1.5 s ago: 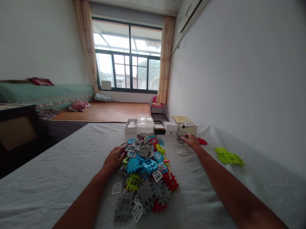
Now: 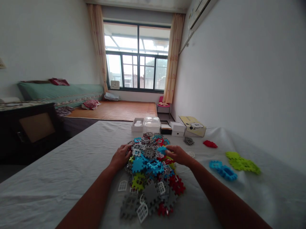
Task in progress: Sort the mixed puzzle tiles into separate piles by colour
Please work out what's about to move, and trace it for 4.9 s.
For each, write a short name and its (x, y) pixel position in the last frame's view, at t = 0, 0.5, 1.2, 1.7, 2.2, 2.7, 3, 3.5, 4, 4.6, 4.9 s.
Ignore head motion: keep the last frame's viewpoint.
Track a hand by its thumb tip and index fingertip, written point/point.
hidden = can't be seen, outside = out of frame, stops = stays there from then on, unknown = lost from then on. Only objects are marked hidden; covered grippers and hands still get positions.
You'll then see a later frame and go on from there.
solid blue puzzle tile: (163, 150) (167, 154) (167, 152) (213, 155) (234, 160) (229, 169) (229, 170) (232, 175) (237, 181) stops
grey open-centre puzzle tile: hidden hidden hidden hidden hidden hidden hidden hidden hidden (149, 153) (163, 142)
right hand: (165, 154)/(163, 154) (165, 159)/(164, 149) (167, 156)/(166, 150) (218, 153)/(210, 151) (229, 162)/(232, 159) (222, 168)/(224, 161) (224, 171)/(226, 162) (211, 168)/(212, 170) (191, 166)/(188, 163) (148, 160)/(147, 148) (162, 146)/(163, 139)

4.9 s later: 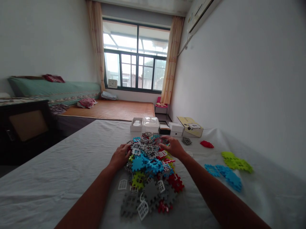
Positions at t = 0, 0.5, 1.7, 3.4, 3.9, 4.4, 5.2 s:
grey open-centre puzzle tile: (163, 141) (180, 138) stops
white lattice window piece: hidden (166, 168) (182, 153) (183, 159) stops
right hand: (161, 145)/(162, 139) (179, 137)/(181, 138) (178, 154)/(178, 153) (204, 145)/(203, 144) (173, 156)/(170, 149) (174, 155)/(171, 154) (172, 159)/(169, 158)

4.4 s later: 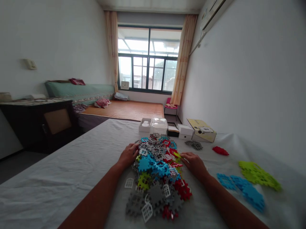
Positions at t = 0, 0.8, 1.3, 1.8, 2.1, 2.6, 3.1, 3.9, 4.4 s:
lime green puzzle tile: (176, 155) (176, 158) (214, 136) (249, 165) stops
red puzzle tile: hidden hidden hidden hidden hidden hidden (175, 164) (179, 160) (221, 151)
right hand: (182, 159)/(179, 157) (180, 162)/(177, 161) (219, 144)/(212, 139) (258, 164)/(257, 165) (209, 156)/(205, 154) (196, 164)/(194, 158) (186, 165)/(182, 159) (184, 158)/(181, 157) (222, 150)/(222, 145)

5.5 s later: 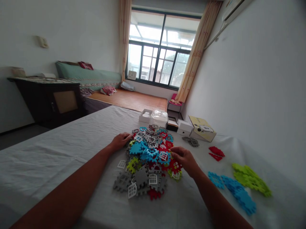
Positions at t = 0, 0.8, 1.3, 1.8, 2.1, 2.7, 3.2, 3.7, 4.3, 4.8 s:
solid red puzzle tile: hidden (164, 161) (183, 148) (216, 150) (218, 151) (218, 151) (218, 151) hidden hidden hidden
red open-centre puzzle tile: (175, 165) (178, 167) (181, 169) (181, 169) (181, 169) (200, 160) (217, 175) (218, 154) stops
right hand: (172, 153)/(170, 151) (166, 167)/(163, 157) (189, 146)/(188, 147) (219, 150)/(216, 148) (185, 158)/(182, 155) (198, 168)/(197, 162) (213, 163)/(217, 167) (217, 159)/(217, 153) (236, 187)/(239, 183) (186, 162)/(185, 157)

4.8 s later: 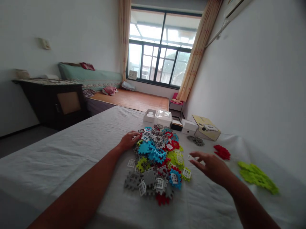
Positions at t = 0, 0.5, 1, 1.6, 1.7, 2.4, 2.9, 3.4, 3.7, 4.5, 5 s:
solid blue puzzle tile: (145, 148) (147, 150) (162, 148) (223, 170) (224, 176) (224, 177) (224, 177) (224, 177) hidden hidden hidden
blue open-centre puzzle tile: hidden hidden hidden hidden hidden (151, 148) (153, 146) (168, 156) (210, 156) hidden hidden
left hand: (141, 137)/(142, 137) (143, 158)/(150, 143) (156, 148)/(158, 147) (156, 145)/(159, 146) (156, 146)/(159, 147) (150, 155)/(155, 144) (152, 143)/(154, 138) (164, 159)/(167, 154) (159, 149)/(163, 148) stops
right hand: (195, 161)/(193, 155) (176, 162)/(172, 159) (175, 157)/(174, 148) (221, 161)/(217, 161) (225, 165)/(221, 166) (184, 159)/(179, 157) (183, 159)/(179, 157) (174, 161)/(172, 154) (212, 154)/(208, 151) (204, 164)/(201, 159) (189, 180)/(186, 169)

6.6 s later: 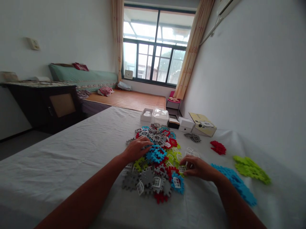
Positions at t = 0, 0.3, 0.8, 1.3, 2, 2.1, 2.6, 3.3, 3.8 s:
blue open-centre puzzle tile: (156, 150) (157, 149) (172, 154) (231, 168) hidden hidden hidden hidden hidden
blue open-centre puzzle tile: hidden hidden hidden hidden (153, 145) (159, 148) (219, 156) hidden hidden
blue tile with white window: (177, 183) (177, 183) (177, 183) (177, 183) (177, 183) (177, 183) (177, 183) (177, 183) (180, 174)
left hand: (150, 148)/(154, 146) (153, 148)/(156, 145) (160, 156)/(165, 153) (152, 145)/(156, 144) (151, 147)/(155, 144) (155, 149)/(159, 146) (153, 147)/(157, 145) (156, 165)/(163, 158) (159, 160)/(164, 156)
right hand: (184, 174)/(181, 167) (180, 160)/(179, 156) (182, 154)/(179, 153) (224, 163)/(224, 164) (172, 157)/(169, 154) (171, 157)/(168, 150) (220, 153)/(219, 154) (177, 172)/(177, 173) (190, 183)/(184, 177)

